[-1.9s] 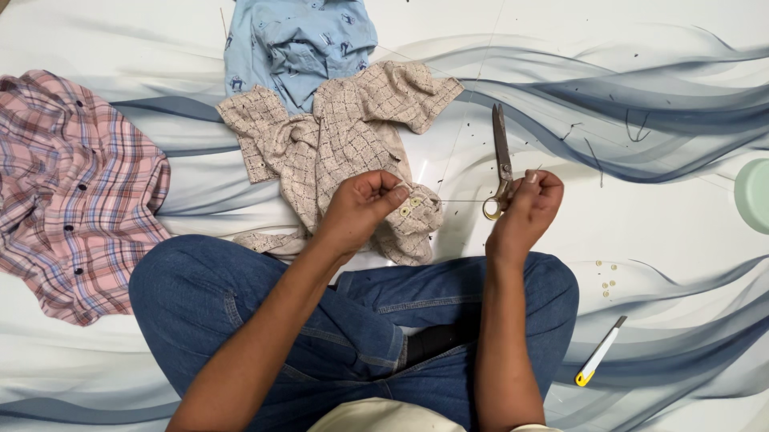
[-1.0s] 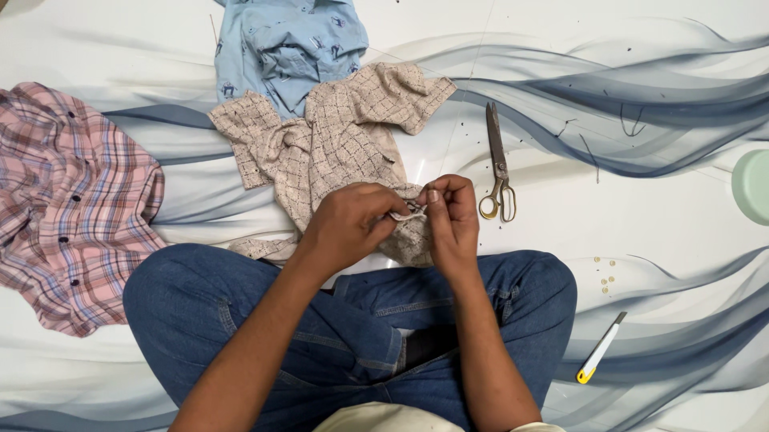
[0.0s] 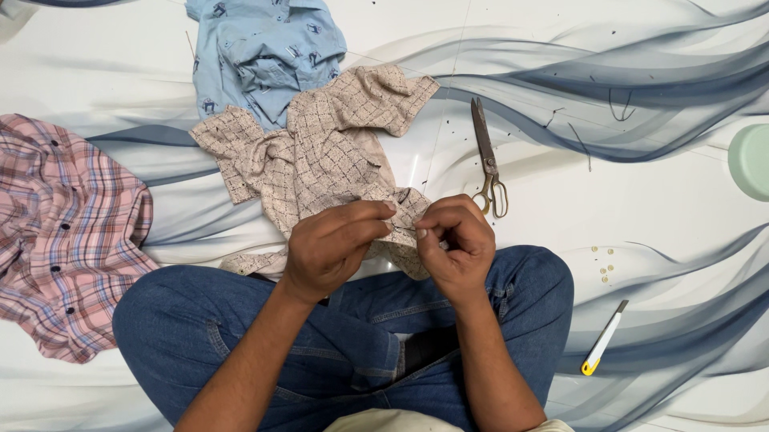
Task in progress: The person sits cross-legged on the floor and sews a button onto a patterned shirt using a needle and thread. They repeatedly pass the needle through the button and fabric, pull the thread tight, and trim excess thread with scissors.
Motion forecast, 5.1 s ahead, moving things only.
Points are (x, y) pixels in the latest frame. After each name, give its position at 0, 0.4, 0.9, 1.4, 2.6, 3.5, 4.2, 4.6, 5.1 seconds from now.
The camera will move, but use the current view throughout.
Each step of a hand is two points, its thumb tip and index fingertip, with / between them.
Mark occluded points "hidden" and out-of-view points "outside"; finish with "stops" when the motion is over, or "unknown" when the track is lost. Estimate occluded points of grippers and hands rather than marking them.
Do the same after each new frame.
sewing needle with thread: (410, 228) (410, 228) (410, 228) (399, 222) (392, 217) (385, 212) (485, 208) (387, 205) (379, 213)
small cream button: hidden hidden hidden (382, 237) (376, 232) (382, 222) (376, 211) stops
left hand: (382, 228)/(384, 228) (379, 225)/(384, 227) (379, 226)/(382, 227) (374, 228)/(381, 217) (377, 216)/(365, 204) (380, 205)/(370, 193) (372, 201)/(371, 189) stops
right hand: (421, 227)/(421, 225) (422, 227)/(421, 223) (422, 227)/(422, 224) (411, 226)/(405, 221) (397, 228)/(395, 223) (395, 208)/(397, 205) (499, 189)/(512, 173) (398, 209)/(397, 202) (385, 216)/(387, 212)

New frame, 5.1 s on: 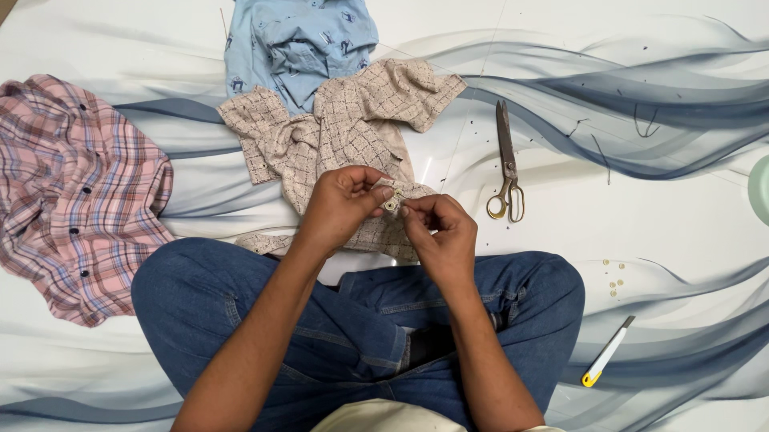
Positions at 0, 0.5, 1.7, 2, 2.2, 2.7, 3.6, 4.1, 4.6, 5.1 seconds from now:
sewing needle with thread: (400, 206) (409, 207) (511, 177) (502, 176) (474, 179) (418, 211) (417, 218) (415, 219) (405, 219) (402, 208)
small cream button: (390, 205) hidden (410, 204) hidden hidden hidden hidden hidden (393, 230) (394, 218)
left hand: (389, 192)/(389, 186) (396, 203)/(407, 195) (398, 195)/(397, 191) (404, 215)/(401, 199) (394, 219)/(395, 204) (385, 219)/(398, 216) (385, 219)/(399, 218) (387, 221)/(400, 218) (395, 218)/(384, 203) (395, 205)/(384, 192)
right hand: (406, 210)/(408, 206) (414, 203)/(421, 200) (525, 174)/(517, 176) (508, 176)/(500, 178) (481, 177)/(475, 178) (429, 214)/(427, 207) (430, 223)/(426, 213) (429, 226)/(423, 216) (414, 225)/(410, 218) (421, 212)/(422, 196)

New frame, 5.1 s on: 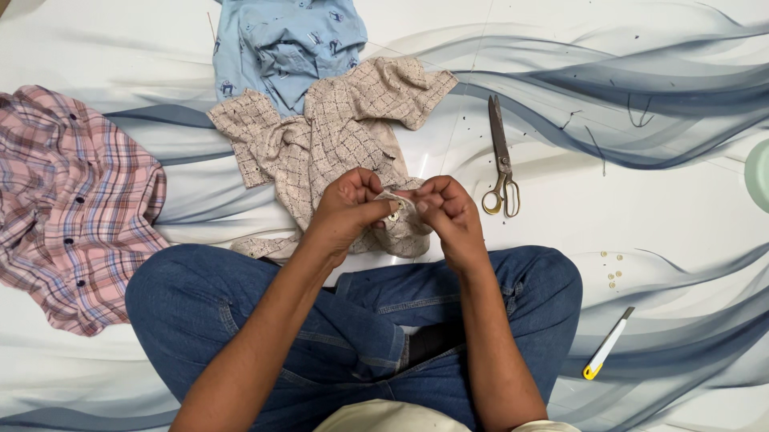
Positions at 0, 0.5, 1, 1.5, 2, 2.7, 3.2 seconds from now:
sewing needle with thread: (400, 206) (398, 205) (471, 187) (398, 199) (540, 180) (398, 204) (398, 204)
left hand: (393, 204)/(383, 191) (394, 200)/(384, 187) (392, 196)/(385, 185) (394, 200)/(391, 186) (393, 197)/(392, 183) stops
right hand: (419, 210)/(420, 194) (405, 206)/(406, 197) (463, 185)/(468, 181) (409, 204)/(406, 201) (548, 176)/(549, 174) (403, 209)/(405, 202) (404, 209)/(405, 205)

